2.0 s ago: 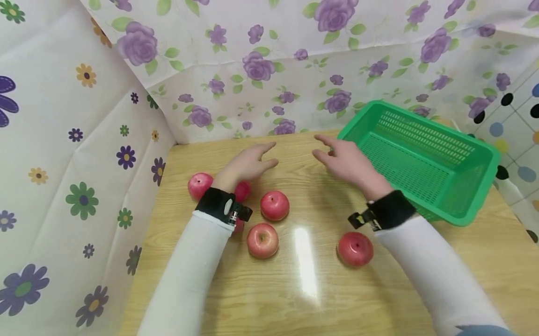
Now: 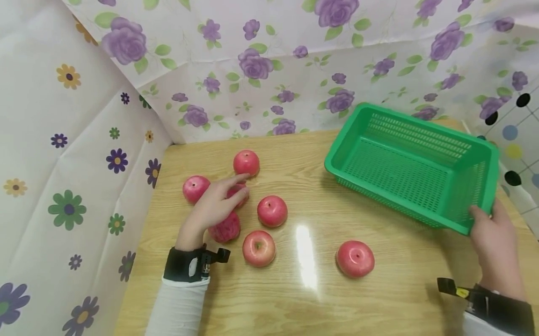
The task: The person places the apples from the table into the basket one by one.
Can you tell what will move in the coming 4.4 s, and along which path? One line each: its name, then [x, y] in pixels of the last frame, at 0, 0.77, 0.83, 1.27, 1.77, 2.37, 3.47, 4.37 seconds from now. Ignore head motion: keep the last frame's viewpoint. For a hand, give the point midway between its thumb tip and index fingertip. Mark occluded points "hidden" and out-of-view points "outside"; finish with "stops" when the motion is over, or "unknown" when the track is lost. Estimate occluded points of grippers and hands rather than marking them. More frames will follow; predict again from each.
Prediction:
green plastic basket: [410, 169] [385, 166] [383, 166] [367, 161] [358, 160] [353, 160] stops
red apple: hidden hidden hidden [195, 269] [195, 269] [189, 270] [202, 259] [201, 255]
left hand: [248, 182] [247, 186] [247, 187] [241, 200] [200, 227] [197, 256] [210, 254] [209, 247]
right hand: [475, 199] [451, 182] [448, 180] [431, 168] [420, 163] [417, 161] stops

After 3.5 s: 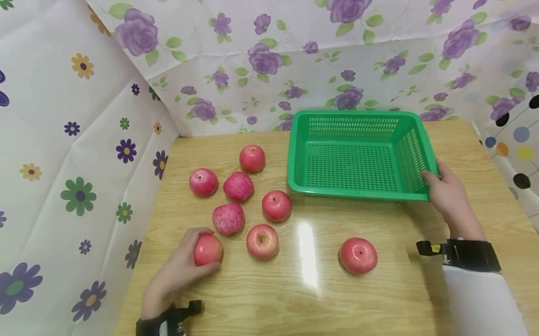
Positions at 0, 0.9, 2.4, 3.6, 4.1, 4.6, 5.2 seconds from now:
red apple: [207, 250] [206, 246] [252, 176] [374, 158] [385, 162] [390, 167] [391, 173]
left hand: [215, 246] [214, 239] [260, 170] [380, 160] [392, 170] [396, 173] [400, 175]

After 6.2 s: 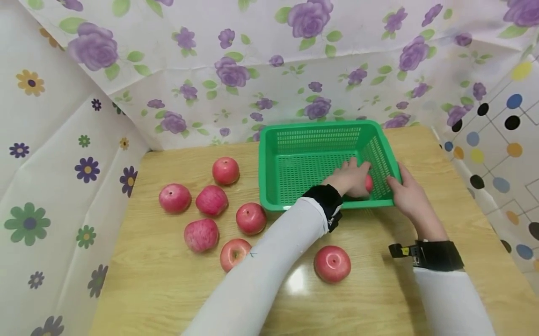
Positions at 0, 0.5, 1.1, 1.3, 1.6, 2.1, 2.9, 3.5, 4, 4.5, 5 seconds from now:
left hand: [366, 179] [359, 169] [285, 171] [262, 181] [243, 202] [236, 232] [246, 255] [246, 254] [245, 255] [246, 254] [248, 249]
right hand: [386, 165] [386, 165] [386, 165] [385, 167] [385, 169] [389, 174] stops

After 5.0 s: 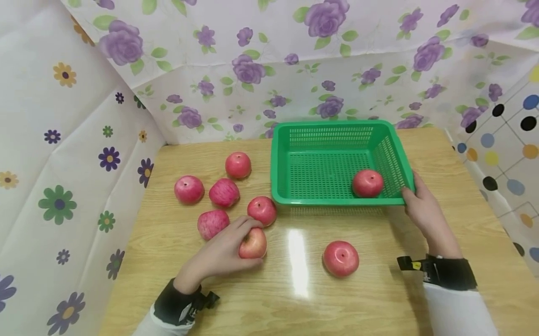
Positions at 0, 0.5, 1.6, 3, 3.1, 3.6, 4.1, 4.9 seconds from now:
red-yellow apple: [251, 244] [254, 239] [278, 208] [310, 169] [314, 163] [331, 152] [341, 150] [352, 149]
left hand: [261, 241] [263, 234] [287, 204] [318, 166] [321, 160] [338, 152] [345, 152] [353, 151]

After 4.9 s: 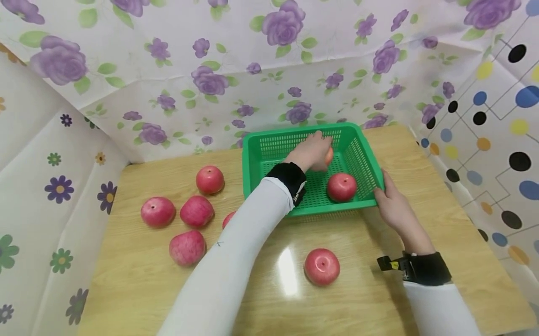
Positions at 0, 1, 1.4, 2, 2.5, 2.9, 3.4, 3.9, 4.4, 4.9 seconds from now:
red-yellow apple: [322, 154] [334, 153] stops
left hand: [324, 156] [335, 157] [338, 158] [340, 156] [343, 153] [339, 147] [325, 144] [312, 141] [298, 153] [273, 162]

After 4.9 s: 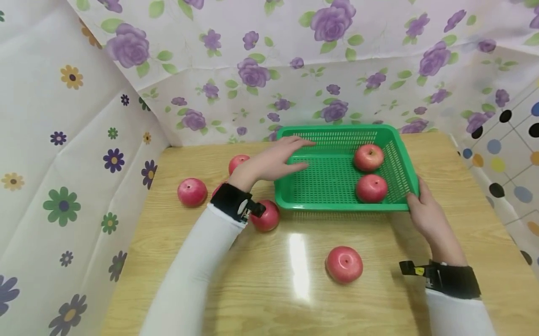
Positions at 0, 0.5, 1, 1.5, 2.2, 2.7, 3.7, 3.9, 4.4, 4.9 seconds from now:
red apple: [265, 216] [265, 216] [265, 216] [265, 216] [266, 214] [266, 216] [261, 210] [260, 208] [255, 194] [274, 175]
left hand: [308, 156] [278, 169] [263, 193] [270, 206] [274, 210] [272, 213] [266, 207] [265, 205] [260, 190] [283, 171]

